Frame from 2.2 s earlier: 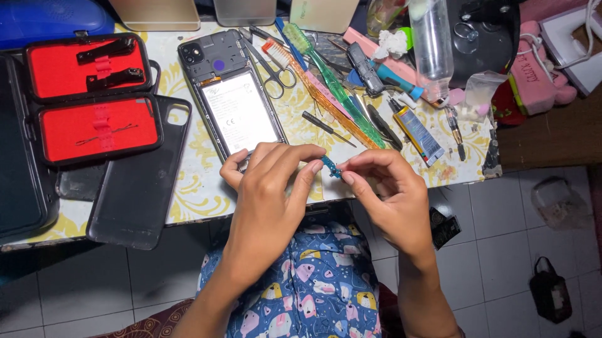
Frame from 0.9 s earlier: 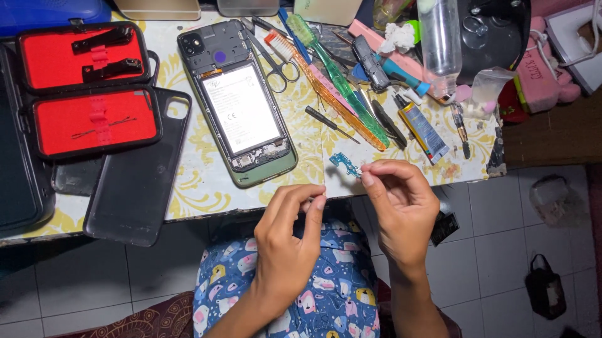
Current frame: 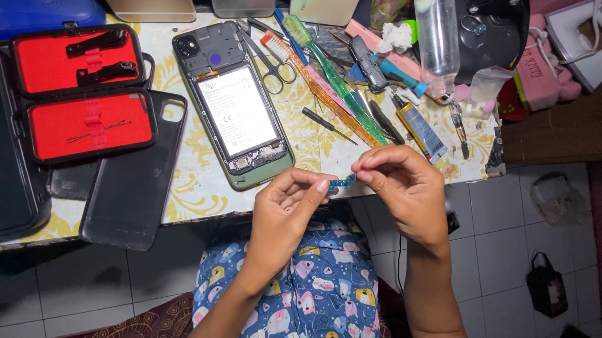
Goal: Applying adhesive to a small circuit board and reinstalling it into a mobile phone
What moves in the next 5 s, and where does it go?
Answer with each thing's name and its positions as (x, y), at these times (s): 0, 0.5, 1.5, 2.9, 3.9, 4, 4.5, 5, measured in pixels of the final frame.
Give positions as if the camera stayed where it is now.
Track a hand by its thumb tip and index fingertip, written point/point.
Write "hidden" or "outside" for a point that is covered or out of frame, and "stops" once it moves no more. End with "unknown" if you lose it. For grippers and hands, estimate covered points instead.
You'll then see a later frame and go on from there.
small blue circuit board: (341, 183) (340, 183) (329, 168) stops
yellow T-7000 glue tube: (420, 131) (420, 131) (420, 131) (391, 143) (382, 150) stops
left hand: (325, 182)/(326, 180) (326, 186)/(325, 185) (321, 187)/(320, 167) (320, 182)/(322, 173) stops
right hand: (359, 173)/(366, 165) (356, 171)/(364, 160) (386, 147)/(390, 145) (404, 150)/(404, 138) (358, 156)/(374, 142) stops

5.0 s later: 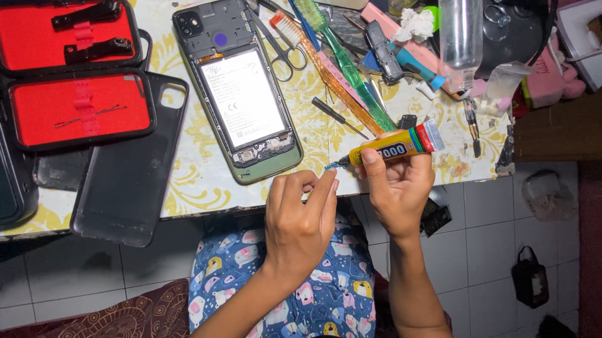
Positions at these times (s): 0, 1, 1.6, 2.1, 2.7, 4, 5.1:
small blue circuit board: (336, 164) (336, 163) (338, 162) (340, 160) (349, 165) stops
yellow T-7000 glue tube: (393, 148) (394, 149) (394, 150) (421, 167) (324, 172) (333, 175) (337, 192)
small white glue cap: (426, 90) (426, 90) (426, 90) (426, 90) (436, 93) (416, 159) (380, 191)
left hand: (331, 180)/(334, 170) (331, 179)/(334, 169) (332, 179)/(334, 169) (332, 181)/(337, 170) (336, 188)/(332, 150) (330, 191)/(340, 161) (344, 210)/(350, 184)
right hand: (369, 152)/(384, 141) (369, 154)/(386, 140) (369, 156)/(385, 140) (406, 167)/(430, 159) (455, 114)/(454, 102) (443, 159)/(427, 154) (392, 195)/(381, 183)

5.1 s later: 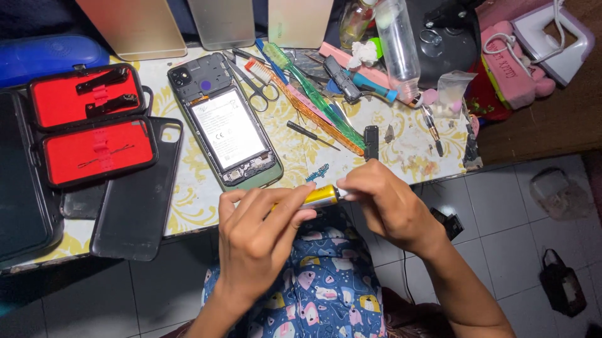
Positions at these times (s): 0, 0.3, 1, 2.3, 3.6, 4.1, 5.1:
small blue circuit board: (317, 174) (317, 174) hidden (315, 174) (313, 206) (304, 199) (290, 184)
yellow T-7000 glue tube: (310, 198) (309, 202) (314, 175) (376, 116) stops
small white glue cap: (342, 192) (341, 196) (355, 184) (406, 141) stops
left hand: (312, 209)/(312, 186) (310, 212)/(312, 195) (311, 179)/(334, 173) (297, 195)/(297, 188) (311, 195)/(325, 196) (306, 191)/(313, 189) (283, 182)/(281, 183)
right hand: (356, 194)/(343, 184) (350, 203)/(342, 189) (359, 175)/(362, 203) (328, 174)/(321, 163) (341, 190)/(327, 193) (328, 174)/(328, 171) (304, 196)/(308, 187)

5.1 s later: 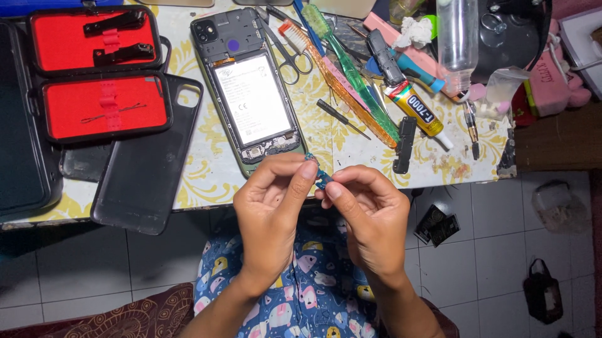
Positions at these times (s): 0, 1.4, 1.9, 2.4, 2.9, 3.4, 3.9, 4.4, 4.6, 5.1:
small blue circuit board: (319, 174) (325, 185) (327, 190) (319, 182) (290, 168) (276, 148) stops
left hand: (310, 171)/(309, 172) (312, 190)/(301, 183) (312, 193)/(304, 187) (306, 191)/(298, 180) (276, 176)/(276, 171) (261, 154)/(263, 149) (269, 159)/(270, 149) (268, 156)/(267, 147) (268, 157)/(263, 147) (267, 157)/(264, 154)
right hand: (330, 188)/(335, 179) (337, 189)/(344, 184) (339, 194)/(346, 186) (333, 184)/(336, 179) (307, 169)/(310, 158) (294, 146)/(296, 138) (294, 147)/(295, 140) (293, 147)/(293, 140) (292, 145)/(292, 140) (294, 147)/(294, 132)

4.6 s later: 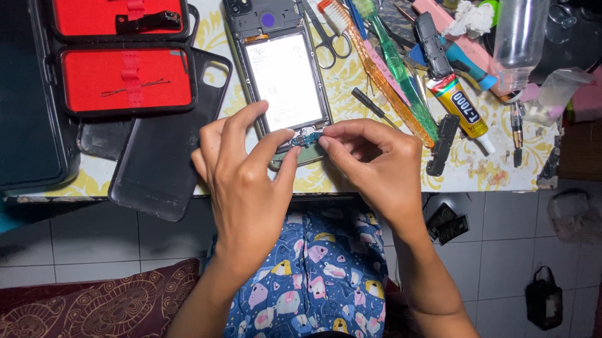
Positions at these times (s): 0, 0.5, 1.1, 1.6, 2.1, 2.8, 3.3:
small blue circuit board: (307, 139) (311, 138) (323, 158) (326, 162) (327, 160) (313, 139) (311, 139)
left hand: (297, 149)/(293, 139) (296, 150)/(294, 146) (298, 160)/(303, 168) (305, 170)/(308, 169) (305, 170)/(312, 162) (301, 150)/(304, 139) (304, 149)/(303, 137)
right hand: (324, 138)/(324, 133) (326, 141)/(327, 124) (336, 173)/(343, 154) (342, 164)/(345, 153) (340, 160)/(344, 142) (324, 139)/(329, 133) (325, 138)/(329, 132)

